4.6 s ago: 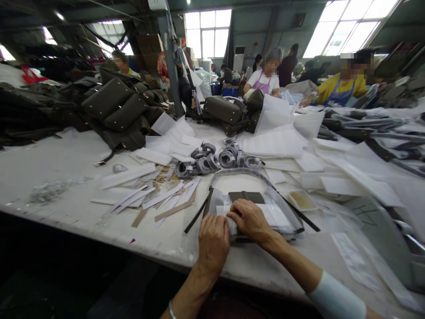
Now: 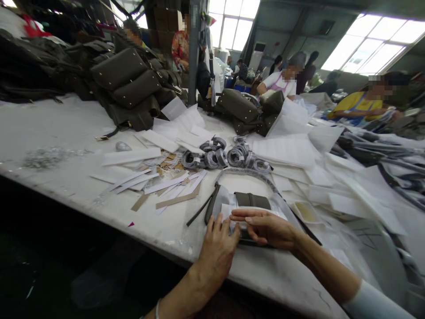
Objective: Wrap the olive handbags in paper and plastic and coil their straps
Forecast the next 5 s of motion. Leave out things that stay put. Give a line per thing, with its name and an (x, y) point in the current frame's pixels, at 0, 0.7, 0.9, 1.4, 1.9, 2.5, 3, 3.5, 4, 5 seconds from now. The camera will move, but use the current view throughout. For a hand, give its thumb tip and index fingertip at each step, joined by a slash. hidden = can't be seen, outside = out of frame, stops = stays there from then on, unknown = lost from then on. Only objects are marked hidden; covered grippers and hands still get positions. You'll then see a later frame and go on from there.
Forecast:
olive handbag in paper and plastic wrap: (252, 215) (254, 216) (253, 216) (251, 219) (252, 219) (254, 226) stops
long piece of clear tape: (229, 219) (232, 218) (230, 217) (239, 236) stops
left hand: (231, 237)/(239, 225) (235, 237)/(239, 225) (235, 239)/(239, 226) (235, 240)/(240, 226) (235, 240)/(240, 226) (240, 241)/(241, 229) (180, 185)/(183, 181) (171, 170)/(167, 172) (169, 164)/(164, 167) (177, 148)/(177, 156)
right hand: (248, 221)/(234, 215) (239, 220)/(231, 214) (237, 222)/(231, 215) (253, 203)/(237, 196) (234, 201)/(237, 178) (224, 201)/(226, 189) (223, 210)/(226, 193) (223, 209)/(226, 193) (223, 208)/(225, 193) (236, 197)/(236, 186)

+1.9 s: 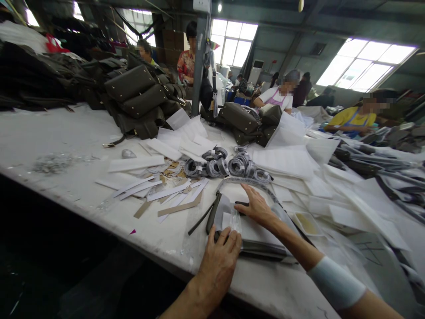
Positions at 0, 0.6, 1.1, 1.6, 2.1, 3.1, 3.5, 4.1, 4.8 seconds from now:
brown hang tag with small plastic pouch: hidden hidden hidden (174, 170) (175, 169) (179, 173) (203, 191) (245, 222) (236, 210)
left hand: (237, 251)/(241, 236) (242, 252)/(243, 239) (182, 193)/(186, 189) (174, 178)/(169, 179) (172, 172)/(167, 175) (182, 157)/(181, 164) (229, 186)/(229, 188) (250, 224)/(250, 227) (219, 191)/(223, 190)
right hand: (235, 210)/(239, 187) (225, 210)/(227, 198) (225, 219)/(227, 202) (225, 218)/(227, 202) (224, 217)/(227, 202) (237, 206)/(237, 195) (223, 197)/(222, 194) (257, 212)/(251, 222) (232, 197)/(235, 199)

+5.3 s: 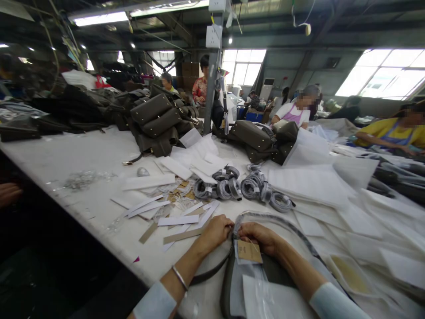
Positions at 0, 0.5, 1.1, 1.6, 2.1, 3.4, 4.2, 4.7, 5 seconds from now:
brown hang tag with small plastic pouch: (248, 252) (241, 236) (228, 233) hidden hidden (217, 260) stops
narrow paper strip: hidden hidden hidden hidden (147, 209) (146, 210) (171, 188) (269, 229) (280, 231)
left hand: (229, 230)/(237, 231) (228, 225)/(230, 227) (227, 215)/(225, 220) (226, 212)/(225, 219) (234, 226)/(237, 227) (157, 203)/(163, 198) (164, 194)/(166, 197) (257, 227)/(253, 229) (250, 190)/(257, 189)
right hand: (239, 236)/(243, 238) (238, 235)/(238, 236) (236, 241)/(233, 227) (228, 229)/(224, 232) (235, 226)/(231, 222) (221, 232)/(225, 236) (229, 217)/(228, 209) (270, 236)/(263, 235) (272, 235)/(267, 234)

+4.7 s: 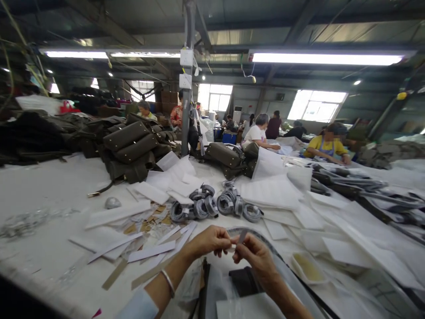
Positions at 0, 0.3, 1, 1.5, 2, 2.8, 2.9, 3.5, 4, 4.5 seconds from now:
narrow paper strip: (238, 239) (247, 239) (246, 246) (251, 243) (251, 242) (226, 229) (226, 228) (221, 223) (217, 219) (221, 221)
coiled strap in plastic: (226, 203) (229, 202) (228, 223) (227, 248) (229, 245) (228, 240) (229, 239) (231, 244) (223, 246) (222, 246)
left hand: (230, 240)/(228, 244) (225, 206)/(231, 204) (227, 220)/(224, 214) (227, 237)/(226, 232) (227, 239)/(228, 227) (224, 231)/(227, 226) (224, 231)/(227, 223) (228, 235)/(228, 224) (225, 220)/(222, 232) (224, 225)/(218, 232)
right hand: (237, 244)/(234, 246) (241, 244)/(239, 245) (241, 249)/(240, 250) (245, 245)/(244, 247) (246, 246)/(246, 246) (234, 239)/(229, 242) (233, 234)/(228, 236) (236, 232)/(226, 225) (226, 237)/(218, 232) (224, 233)/(228, 233)

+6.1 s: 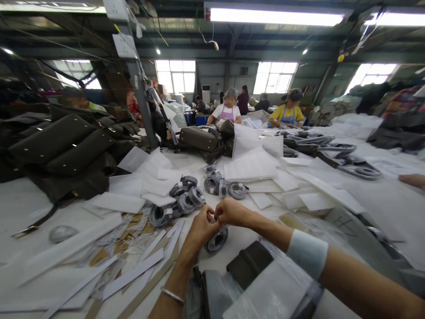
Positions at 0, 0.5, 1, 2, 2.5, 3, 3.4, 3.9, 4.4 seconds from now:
olive handbag in paper and plastic wrap: (258, 279) (258, 281) (261, 292) (264, 267) (264, 270) (265, 285) (261, 287) (254, 282) (256, 285)
coiled strap in plastic: (216, 237) (218, 235) (216, 237) (213, 226) (214, 225) (218, 227) stops
short piece of clear tape: hidden hidden hidden hidden outside (388, 251) (223, 205) (220, 213) (220, 213)
left hand: (220, 224)/(214, 217) (222, 221)/(217, 220) (222, 222)/(217, 219) (216, 217)/(213, 211) (214, 214)/(212, 209) (219, 217)/(215, 212) stops
right hand: (222, 220)/(217, 222) (222, 216)/(217, 217) (221, 247)/(217, 219) (414, 257)/(413, 261) outside (399, 262)/(388, 260) (223, 228)/(223, 199) (220, 215)/(228, 211) (224, 218)/(229, 200)

